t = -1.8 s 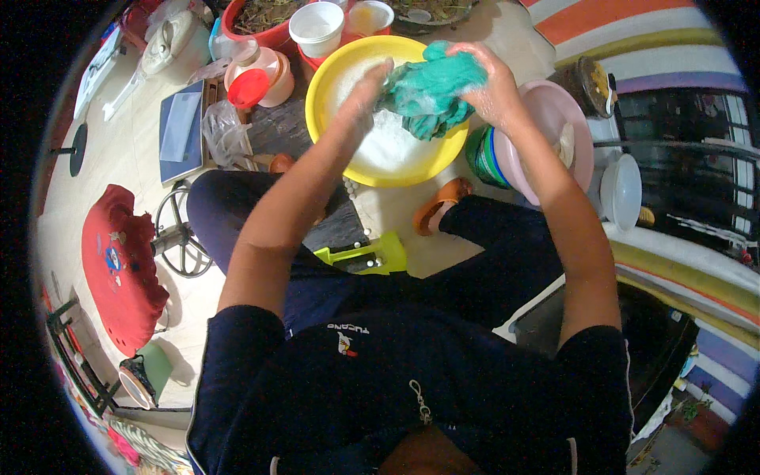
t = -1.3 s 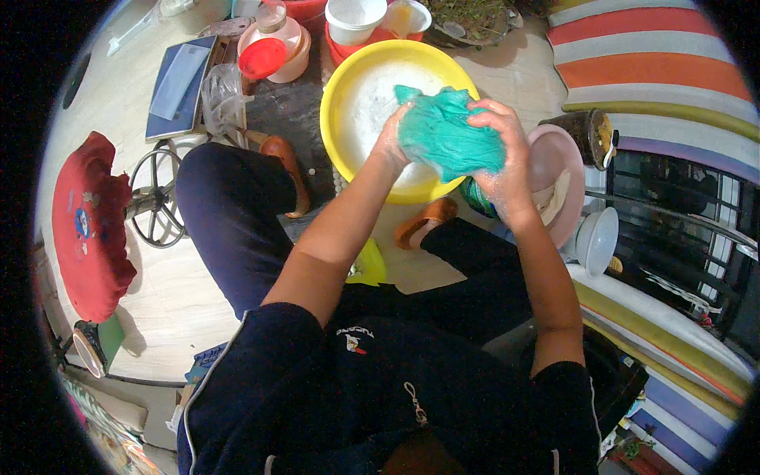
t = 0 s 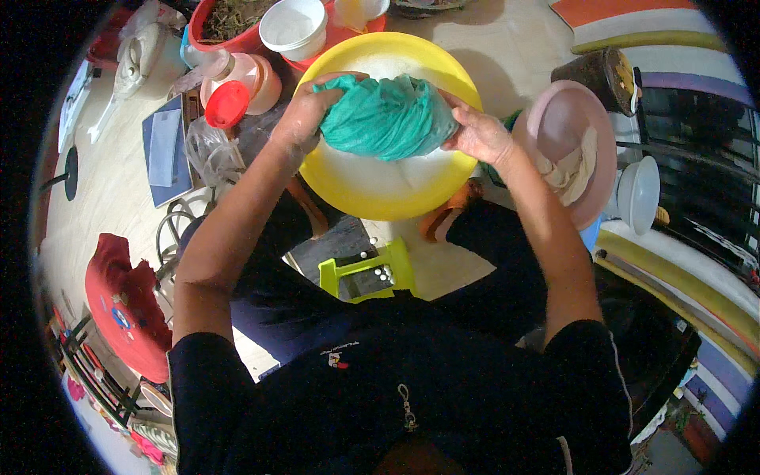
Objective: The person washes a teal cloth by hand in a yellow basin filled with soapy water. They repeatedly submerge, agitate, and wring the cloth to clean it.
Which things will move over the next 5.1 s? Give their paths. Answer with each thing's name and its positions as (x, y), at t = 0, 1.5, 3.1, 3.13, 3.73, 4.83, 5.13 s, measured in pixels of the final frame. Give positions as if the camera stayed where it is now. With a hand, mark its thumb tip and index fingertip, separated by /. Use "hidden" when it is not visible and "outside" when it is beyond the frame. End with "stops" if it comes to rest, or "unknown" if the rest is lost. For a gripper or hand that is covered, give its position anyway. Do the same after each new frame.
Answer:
teal cloth: (385, 116) (397, 115) (391, 109) (393, 108) (418, 128) (419, 100) (421, 91)
left hand: (351, 95)/(369, 81) (372, 95)/(371, 89) (348, 42)/(376, 49) (347, 43)/(372, 49) (434, 152)/(420, 124) (381, 80)/(403, 92) (369, 67)/(400, 78)
right hand: (461, 103)/(429, 94) (432, 86)/(419, 83) (443, 61)/(423, 60) (450, 57)/(428, 55) (417, 79)/(424, 71) (445, 81)/(466, 43) (434, 98)/(465, 53)

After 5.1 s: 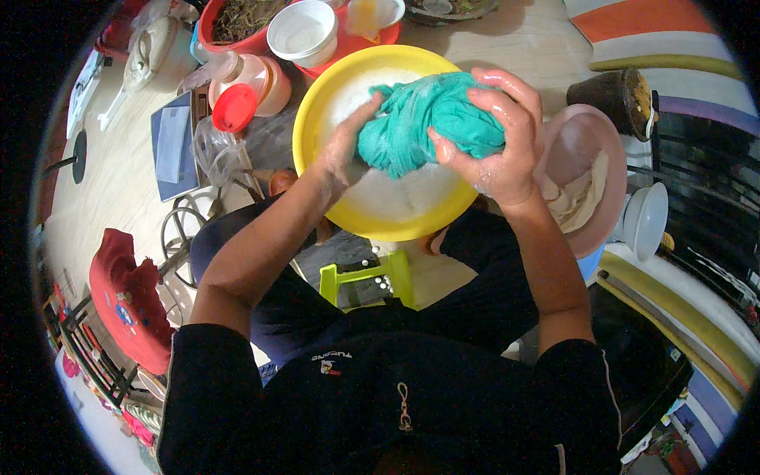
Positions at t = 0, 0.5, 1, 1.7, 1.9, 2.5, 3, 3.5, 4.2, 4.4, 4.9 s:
teal cloth: (427, 121) (417, 114) (441, 176) (411, 154) (419, 140) (396, 106) (399, 143) (422, 217) (365, 114) (373, 126) (401, 121)
left hand: (375, 89)/(408, 99) (368, 67)/(368, 67) (446, 182)/(440, 166) (400, 132)/(388, 84) (390, 137)/(389, 130) (342, 73)/(363, 70) (412, 141)/(411, 112) (431, 221)/(444, 191) (303, 69)/(329, 59) (315, 69)/(350, 63) (338, 77)/(359, 75)
right hand: (439, 133)/(475, 92) (470, 109)/(482, 96) (405, 171)/(403, 148) (438, 104)/(437, 105) (443, 95)/(453, 86) (458, 87)/(463, 84) (431, 123)/(419, 124) (382, 175)/(379, 155) (415, 165)/(430, 81) (417, 176)/(427, 103) (418, 171)/(451, 90)

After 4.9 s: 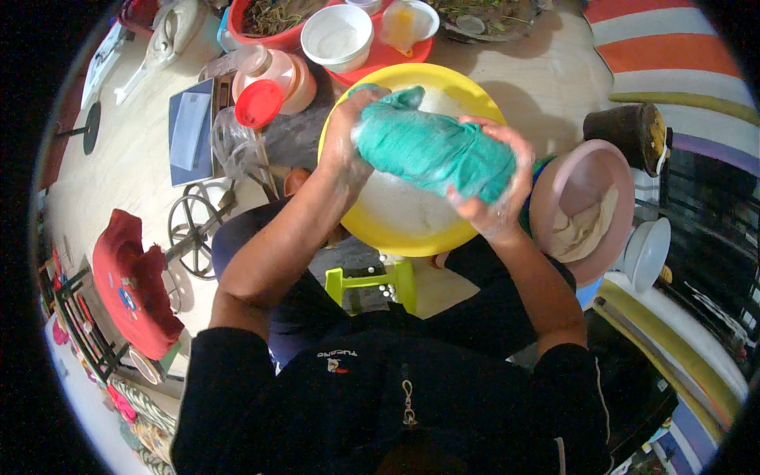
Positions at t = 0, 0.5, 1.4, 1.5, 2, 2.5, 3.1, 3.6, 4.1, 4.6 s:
teal cloth: (432, 148) (417, 161) (415, 164) (415, 158) (405, 183) (412, 172) (418, 137) (443, 178) (462, 134) (453, 224)
left hand: (372, 93)/(392, 92) (401, 116)/(400, 102) (381, 118)/(386, 120) (369, 115)/(377, 117) (388, 130)/(393, 131) (392, 110)/(397, 112) (390, 95)/(390, 100) (420, 129)/(422, 142) (427, 93)/(417, 79) (453, 255)/(459, 245)
right hand: (448, 204)/(486, 128) (462, 150)/(453, 144) (462, 141)/(446, 124) (462, 159)/(472, 109) (427, 204)/(429, 173) (452, 162)/(423, 160) (470, 155)/(467, 124) (445, 222)/(471, 155) (533, 148)/(511, 123) (435, 179)/(417, 185)

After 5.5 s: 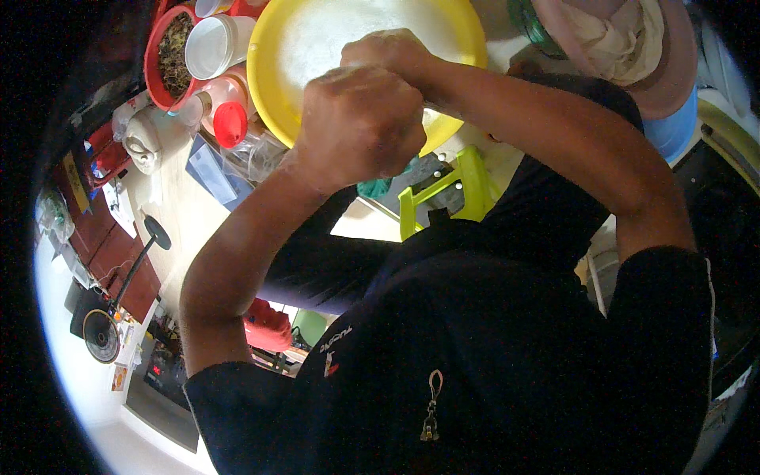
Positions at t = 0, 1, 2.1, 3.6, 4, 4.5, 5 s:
teal cloth: (380, 185) (292, 94) (410, 167) (331, 70) (313, 71) (346, 27) (310, 47)
left hand: (405, 120)/(401, 116) (215, 99)/(228, 74) (402, 160)/(412, 122) (365, 109)/(335, 91) (263, 89)/(275, 67) (237, 102)/(239, 47) (272, 95)/(283, 93)
right hand: (355, 91)/(361, 77) (314, 31)/(313, 29) (349, 113)/(350, 103) (335, 29)/(324, 51) (321, 24)/(310, 29) outside outside

